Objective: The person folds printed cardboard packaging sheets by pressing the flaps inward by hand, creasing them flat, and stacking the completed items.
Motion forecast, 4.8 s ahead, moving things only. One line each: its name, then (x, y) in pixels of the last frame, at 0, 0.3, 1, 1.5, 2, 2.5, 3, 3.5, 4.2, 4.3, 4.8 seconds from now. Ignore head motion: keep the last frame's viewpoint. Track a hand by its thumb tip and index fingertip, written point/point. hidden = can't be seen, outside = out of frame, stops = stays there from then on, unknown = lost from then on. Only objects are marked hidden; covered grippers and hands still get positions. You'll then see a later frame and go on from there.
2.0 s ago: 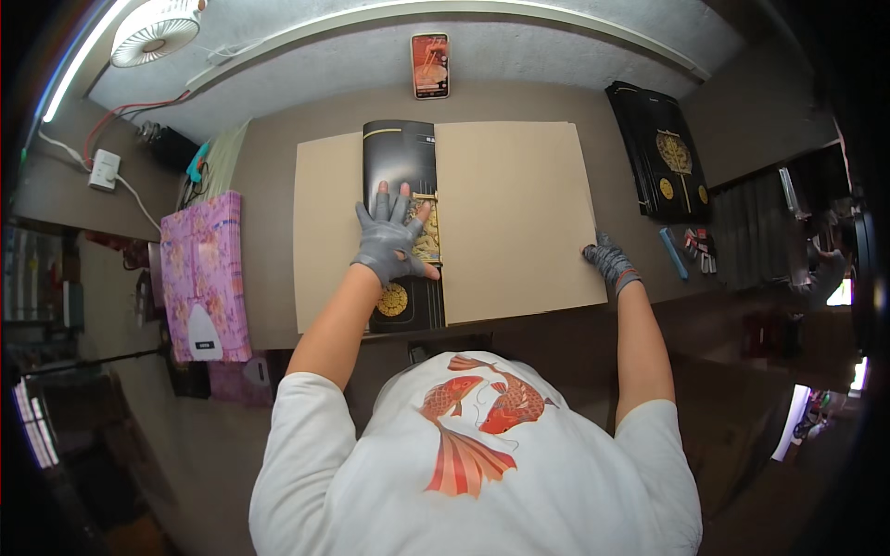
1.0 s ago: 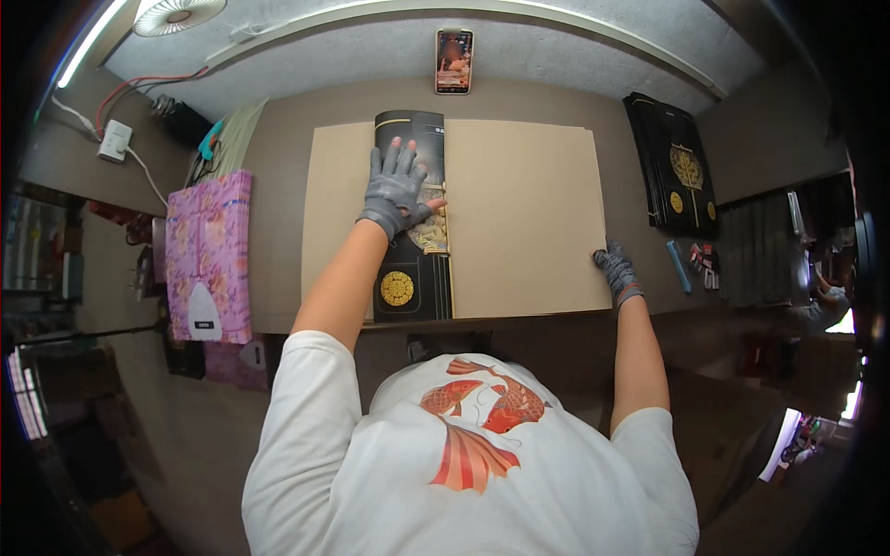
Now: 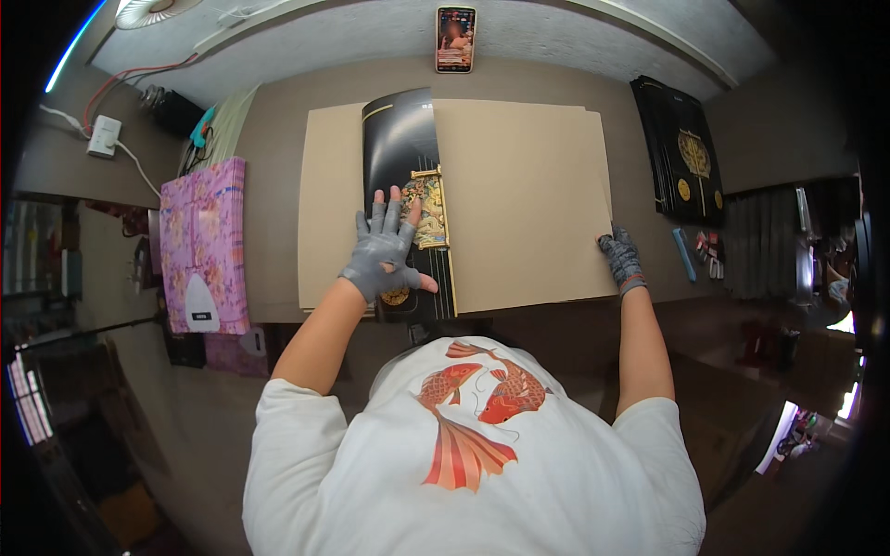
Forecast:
black and gold printed cardboard sheet: (470, 207) (473, 202) (472, 200) (474, 198) (472, 198) (451, 203) (449, 195) stops
right hand: (595, 235)/(601, 225) (597, 235)/(603, 228) (602, 232)/(610, 223) (601, 231)/(617, 219) (602, 231)/(615, 216) (472, 233)/(482, 177) (455, 237)/(456, 197) (450, 235)/(453, 191) (451, 234)/(453, 189) unknown

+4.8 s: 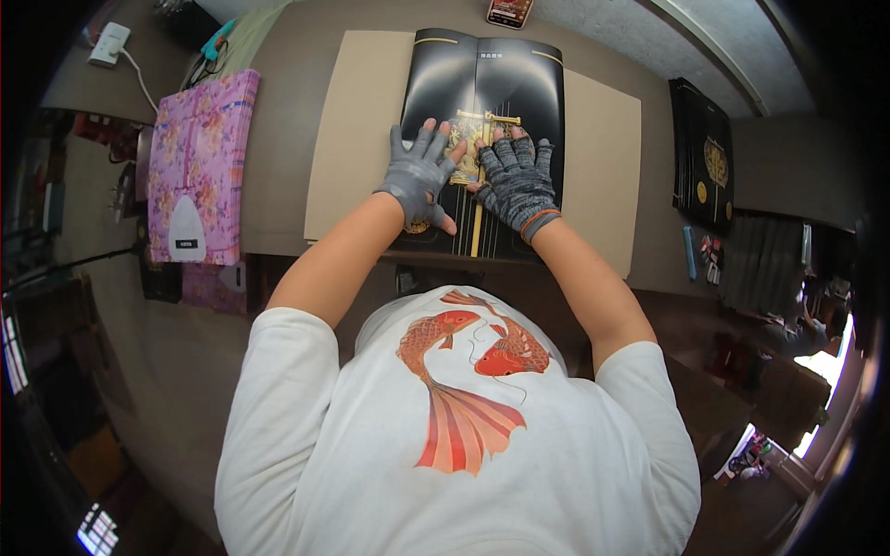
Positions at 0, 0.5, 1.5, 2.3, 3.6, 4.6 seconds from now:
right hand: (473, 186)/(484, 139) (472, 189)/(483, 143) (489, 188)/(489, 142) (509, 246)/(510, 196) (473, 200)/(482, 158) (451, 208)/(454, 180)

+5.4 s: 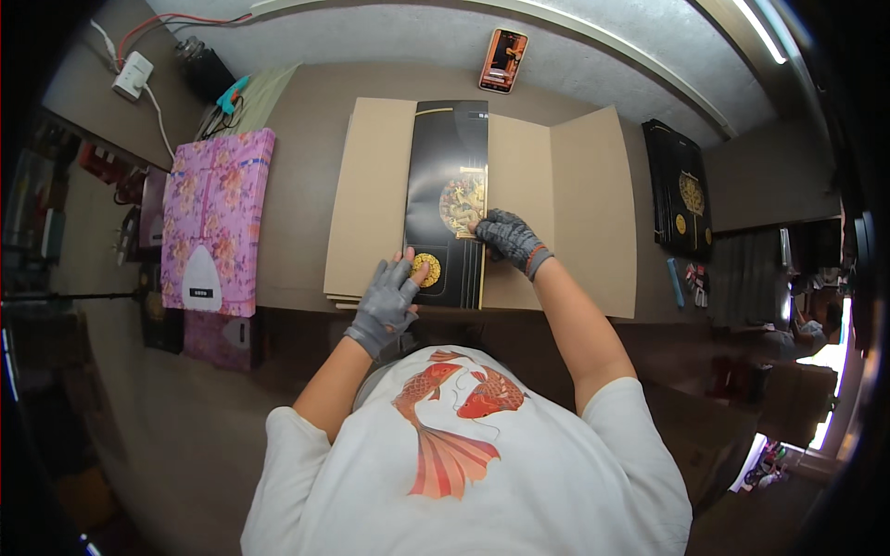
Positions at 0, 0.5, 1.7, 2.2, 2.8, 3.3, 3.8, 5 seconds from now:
black and gold printed cardboard sheet: (494, 207) (490, 215) (493, 212) (481, 216) (475, 211) (487, 210) (486, 212) (477, 212)
left hand: (412, 308)/(427, 263) (451, 315)/(452, 261) (463, 315)/(461, 266) (467, 328)/(458, 275) (461, 314)/(455, 273) (445, 335)/(452, 315) (441, 210)/(441, 183) (472, 237)/(468, 185)
right hand: (471, 219)/(474, 229) (464, 241)/(476, 250) (477, 234)/(495, 220) (385, 165)/(367, 148) (373, 116)/(379, 94) (353, 319)/(335, 292) (577, 265)/(596, 236) (468, 274)/(485, 220)

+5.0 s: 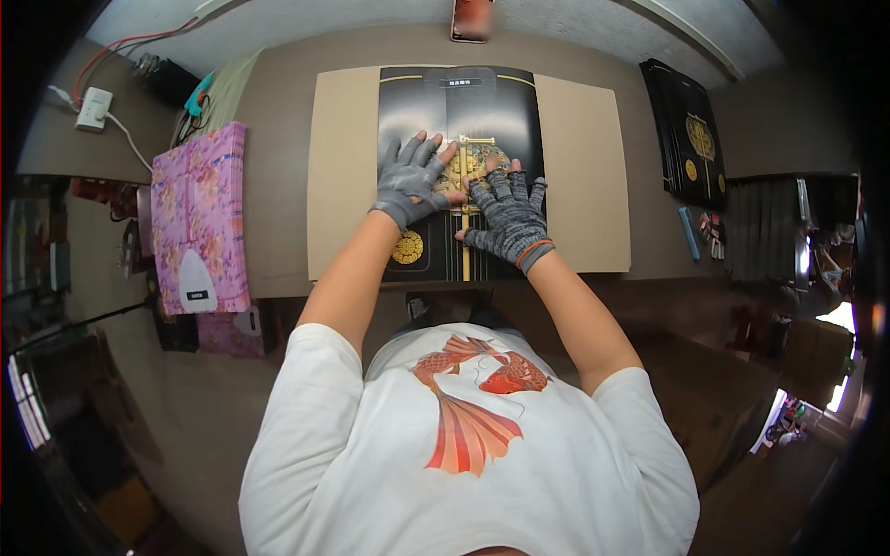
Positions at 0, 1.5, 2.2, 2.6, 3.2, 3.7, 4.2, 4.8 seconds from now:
left hand: (461, 197)/(451, 143) (465, 230)/(453, 143) (468, 232)/(456, 147) (462, 229)/(450, 150) (464, 238)/(450, 163) (459, 230)/(454, 149) (400, 158)/(402, 141) (407, 264)/(408, 261)

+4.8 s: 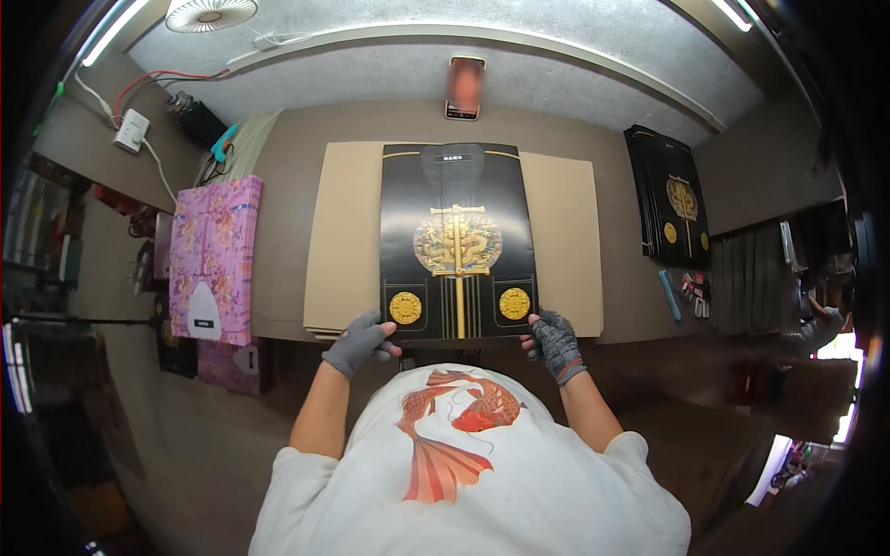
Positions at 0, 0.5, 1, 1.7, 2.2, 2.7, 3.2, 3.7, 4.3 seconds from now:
black and gold printed cardboard sheet: (458, 240) (558, 233) (674, 202) stops
black and gold printed cardboard sheet: hidden (453, 239) (453, 239) (462, 239) (455, 236) (455, 236) (478, 243) stops
left hand: (394, 322)/(396, 320) (501, 318)/(499, 326) (436, 302)/(429, 293) (326, 300)/(292, 288) (298, 276)/(295, 274) (306, 287)/(306, 282) (443, 294)/(431, 224) (420, 317)/(435, 242) (420, 315)/(438, 241)
right hand: (530, 314)/(529, 312) (550, 310)/(548, 318) (676, 248)/(672, 249) (580, 312)/(595, 272) (574, 338)/(588, 280) (588, 274)/(587, 269) (584, 277)/(593, 268) (590, 272)/(597, 270) (592, 271)/(597, 269)

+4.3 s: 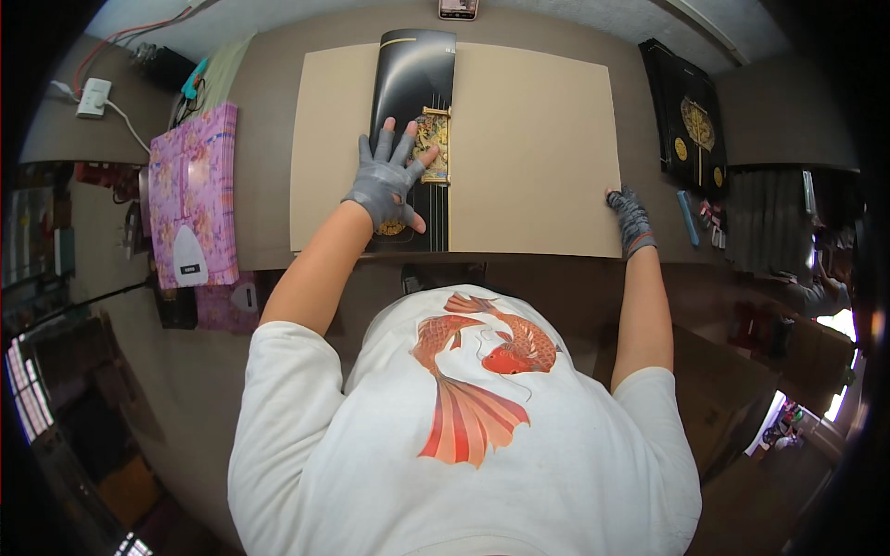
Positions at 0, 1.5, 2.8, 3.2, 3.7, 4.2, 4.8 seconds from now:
black and gold printed cardboard sheet: (474, 146) (452, 143) stops
left hand: (416, 230)/(433, 148) (423, 232)/(424, 140) (428, 210)/(420, 118) unknown
right hand: (604, 185)/(608, 185) (454, 171)/(469, 119) unknown

